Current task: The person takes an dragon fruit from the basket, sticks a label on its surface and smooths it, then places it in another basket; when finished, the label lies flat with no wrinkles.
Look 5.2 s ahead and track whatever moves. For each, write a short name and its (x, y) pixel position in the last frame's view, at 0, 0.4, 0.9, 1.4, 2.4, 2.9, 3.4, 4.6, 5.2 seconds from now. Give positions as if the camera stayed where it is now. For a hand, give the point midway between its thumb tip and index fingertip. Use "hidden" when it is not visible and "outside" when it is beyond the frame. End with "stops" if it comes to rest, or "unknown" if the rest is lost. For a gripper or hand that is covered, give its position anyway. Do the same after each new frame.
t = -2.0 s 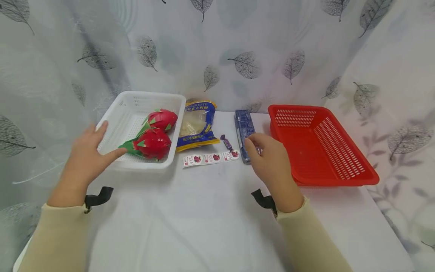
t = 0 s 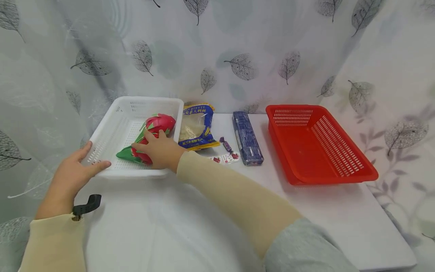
red and green dragon fruit: (141, 153) (141, 152) (141, 153) (141, 154) (142, 131) (179, 130) (222, 138) (241, 170) (238, 176)
right hand: (142, 158) (143, 157) (144, 155) (142, 157) (145, 137) (182, 133) (222, 142) (240, 173) (238, 179)

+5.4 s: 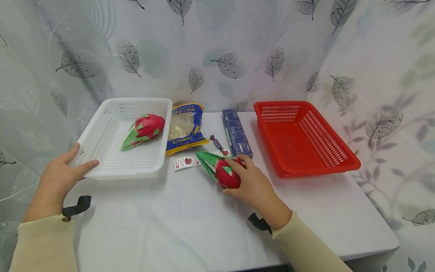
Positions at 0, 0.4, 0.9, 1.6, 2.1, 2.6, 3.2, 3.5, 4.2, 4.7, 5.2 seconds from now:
red and green dragon fruit: (225, 172) (222, 177) (224, 178) (227, 180) (226, 181) (227, 182) (229, 185) (229, 184) (231, 186) stops
white strip of labels: (194, 161) (194, 161) (194, 161) (194, 161) (194, 161) (194, 161) (194, 161) (194, 161) (213, 170) (212, 178) (214, 160)
small white and red sticker label: (223, 155) (223, 155) (223, 155) (223, 155) (223, 155) (223, 155) (223, 155) (223, 155) (223, 156) (225, 147) (226, 136)
left hand: (85, 152) (86, 152) (86, 153) (86, 153) (87, 153) (89, 145) (211, 165) (212, 163) (203, 168) (203, 164) (202, 152)

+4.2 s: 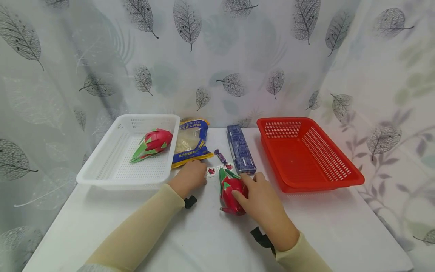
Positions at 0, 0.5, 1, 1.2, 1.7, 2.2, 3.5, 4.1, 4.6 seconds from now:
white strip of labels: (211, 172) (210, 177) (212, 157) (213, 155) (221, 156) (225, 164) (213, 174) (201, 157) (196, 186)
small white and red sticker label: (227, 168) (228, 159) (229, 148) (225, 136) (231, 134) (225, 149) (213, 158) (215, 153) (223, 155)
left hand: (207, 179) (207, 175) (205, 162) (212, 157) (221, 158) (222, 158) (208, 149) (194, 140) (197, 158)
right hand: (239, 186) (240, 184) (240, 168) (239, 151) (237, 131) (230, 139) (215, 156) (222, 149) (228, 145)

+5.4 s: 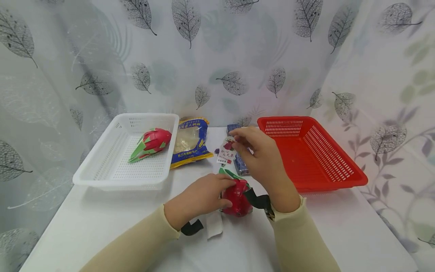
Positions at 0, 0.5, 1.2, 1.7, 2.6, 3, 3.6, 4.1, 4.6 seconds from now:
small white and red sticker label: (227, 152) (231, 153) (245, 180) (243, 187) (241, 189) stops
left hand: (236, 195) (235, 193) (233, 193) (233, 191) (234, 191) (234, 187) (234, 186) (235, 189) (235, 190)
right hand: (233, 140) (233, 143) (242, 173) (240, 181) (235, 186) (239, 188) (238, 184) (240, 181) (240, 188)

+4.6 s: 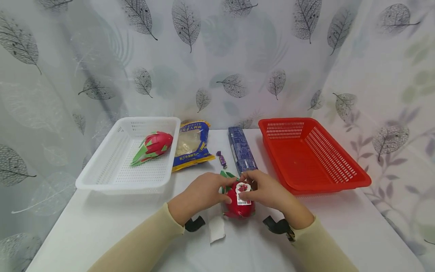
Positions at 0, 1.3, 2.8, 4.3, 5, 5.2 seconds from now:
red and green dragon fruit: (237, 200) (233, 198) (236, 199) (233, 199) (316, 151) (313, 149)
small white and red sticker label: (243, 193) (242, 192) (243, 193) (243, 195) (329, 143) (328, 140)
left hand: (237, 192) (236, 190) (236, 191) (230, 169) (276, 158) (286, 161)
right hand: (241, 190) (242, 187) (242, 184) (239, 200) (316, 145) (320, 145)

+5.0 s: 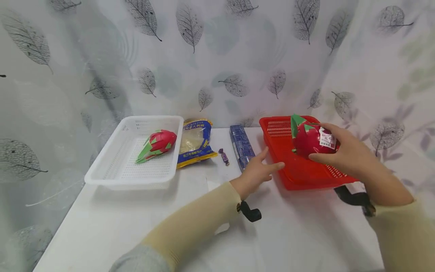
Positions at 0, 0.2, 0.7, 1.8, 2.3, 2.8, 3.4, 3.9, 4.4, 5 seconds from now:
red and green dragon fruit: (311, 139) (309, 141) (308, 151) (308, 160) (308, 160) (311, 162) stops
small white and red sticker label: (327, 138) (326, 136) (318, 146) (322, 156) (322, 156) (327, 159) stops
left hand: (277, 155) (287, 158) (289, 161) (288, 162) (287, 162) (288, 161) (272, 174) (217, 161) unknown
right hand: (315, 142) (319, 142) (317, 153) (320, 160) (320, 160) unknown

